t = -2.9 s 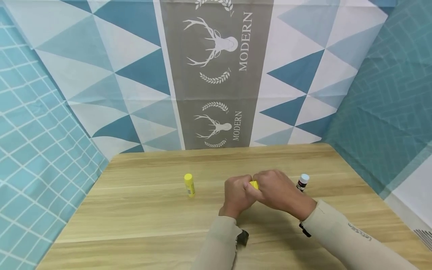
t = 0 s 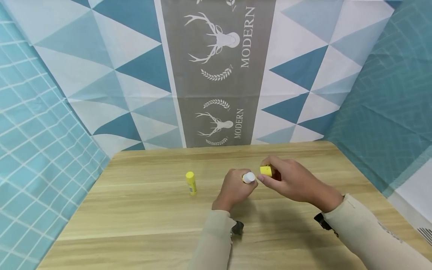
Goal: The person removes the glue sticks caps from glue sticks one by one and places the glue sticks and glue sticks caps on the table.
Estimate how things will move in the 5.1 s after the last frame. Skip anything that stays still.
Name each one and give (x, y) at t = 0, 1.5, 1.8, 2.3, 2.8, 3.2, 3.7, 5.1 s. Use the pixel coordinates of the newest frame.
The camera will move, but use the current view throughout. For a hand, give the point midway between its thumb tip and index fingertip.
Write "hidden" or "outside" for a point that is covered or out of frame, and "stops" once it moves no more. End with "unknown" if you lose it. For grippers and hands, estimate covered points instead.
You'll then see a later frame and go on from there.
yellow glue stick: (247, 179) (244, 176) (242, 175) (241, 175) (243, 175) (244, 172) (245, 170) (247, 174)
yellow glue stick cap: (266, 171) (260, 200) (258, 205) (256, 204) (258, 205) stops
left hand: (248, 185) (245, 181) (243, 180) (244, 180) (244, 179) (246, 175) (244, 169) (247, 177)
right hand: (258, 178) (253, 204) (251, 204) (251, 207) (251, 209) (252, 207) (260, 213) (261, 214)

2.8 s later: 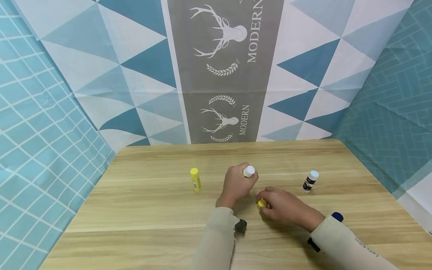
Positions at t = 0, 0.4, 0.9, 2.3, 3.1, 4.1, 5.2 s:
left hand: (249, 176) (252, 173) (249, 167) (252, 175) (245, 162) (191, 170) (198, 182)
right hand: (256, 207) (257, 205) (265, 212) (265, 213) (263, 212) (249, 213) (221, 199)

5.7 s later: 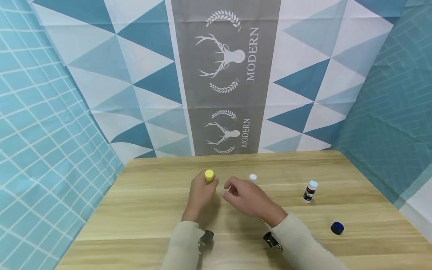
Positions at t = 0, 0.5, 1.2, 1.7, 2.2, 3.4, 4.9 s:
yellow glue stick cap: (209, 175) (215, 182) (213, 183) (212, 187) (212, 189) (217, 191) (217, 193)
left hand: (212, 182) (211, 189) (211, 187) (214, 191) (215, 192) (218, 195) (218, 199)
right hand: (220, 194) (213, 193) (207, 190) (206, 193) (208, 195) (210, 196) (215, 198)

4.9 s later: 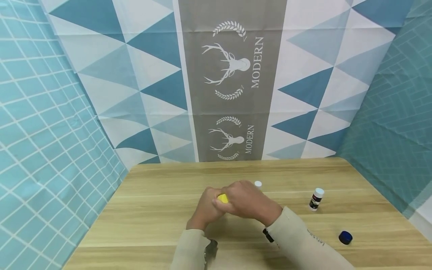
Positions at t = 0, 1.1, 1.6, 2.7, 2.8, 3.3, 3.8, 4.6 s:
yellow glue stick: hidden hidden (203, 191) (213, 193) stops
yellow glue stick cap: (223, 198) (221, 196) (240, 174) (234, 186) (234, 187) (227, 197) (228, 203) (229, 204)
left hand: (224, 205) (225, 199) (203, 197) (211, 198) (211, 197) (214, 198) (214, 197) (211, 195)
right hand: (221, 204) (219, 201) (236, 183) (231, 191) (230, 192) (224, 203) (223, 209) (224, 212)

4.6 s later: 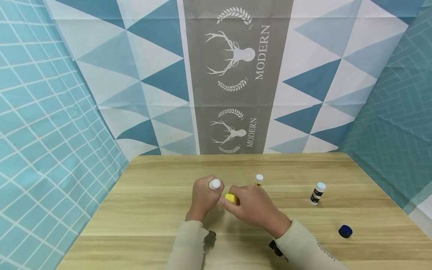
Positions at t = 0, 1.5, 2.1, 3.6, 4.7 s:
yellow glue stick cap: (231, 198) (230, 209) (231, 212) (233, 220) (232, 223)
left hand: (213, 189) (213, 189) (213, 188) (214, 188) (213, 179)
right hand: (226, 206) (222, 213) (222, 216) (223, 225) (226, 226)

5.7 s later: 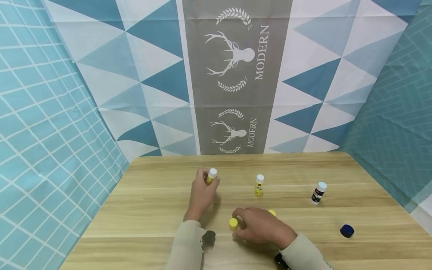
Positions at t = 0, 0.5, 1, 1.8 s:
left hand: (211, 177) (215, 178) (218, 182) (216, 186)

